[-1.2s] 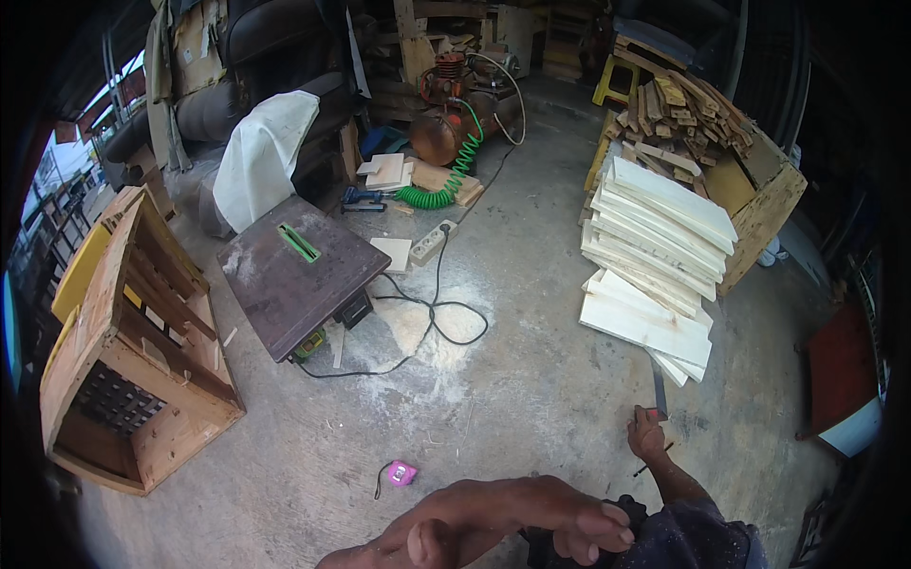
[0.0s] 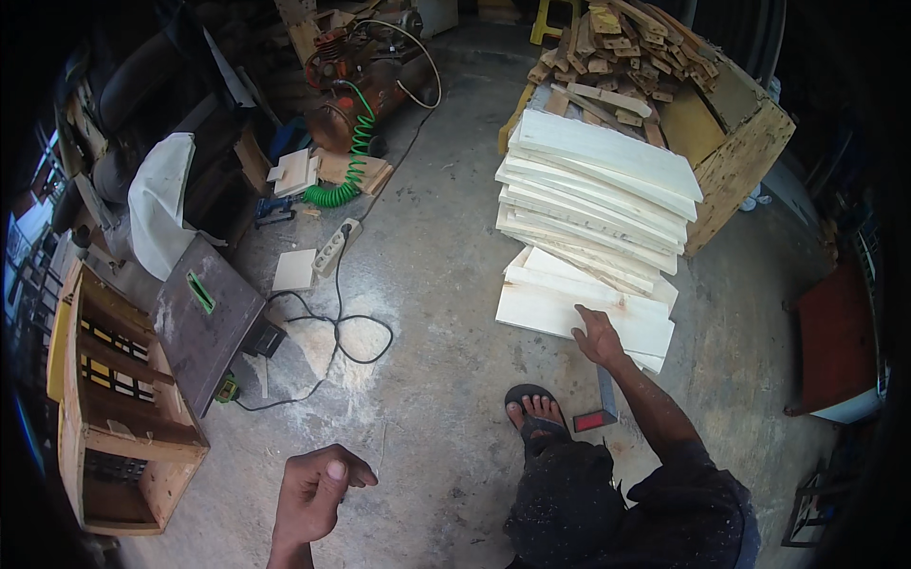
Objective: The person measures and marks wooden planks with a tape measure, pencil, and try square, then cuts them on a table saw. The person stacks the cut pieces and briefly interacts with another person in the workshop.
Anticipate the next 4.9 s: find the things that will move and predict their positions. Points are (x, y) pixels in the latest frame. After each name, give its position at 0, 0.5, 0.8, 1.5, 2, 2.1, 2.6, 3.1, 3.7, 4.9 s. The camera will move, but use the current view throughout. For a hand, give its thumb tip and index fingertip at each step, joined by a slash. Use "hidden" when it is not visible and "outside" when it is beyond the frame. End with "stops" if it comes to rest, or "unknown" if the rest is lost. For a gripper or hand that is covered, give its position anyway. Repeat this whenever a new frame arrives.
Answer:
wooden plank with yellow patches: (604, 17) (604, 17) (604, 17) (604, 17) (604, 17) (604, 17) (604, 17) (604, 17) (597, 15) (546, 152)
left hand: (336, 461)/(365, 481) (356, 524)/(351, 526) (321, 519)/(323, 517) (320, 526)/(321, 523) (305, 498)/(305, 498) (303, 494)/(303, 495) (303, 499)/(306, 502) (307, 499)/(311, 503) (310, 525)/(316, 527) (396, 325)/(355, 290)
right hand: (576, 332)/(580, 307) (549, 172)/(542, 170) (638, 38)/(642, 22) (647, 34)/(650, 24) (698, 44)/(708, 40) (693, 49)/(703, 44) (694, 50)/(702, 45) (695, 52)/(701, 43) (600, 37)/(599, 27) (738, 103)/(714, 90)

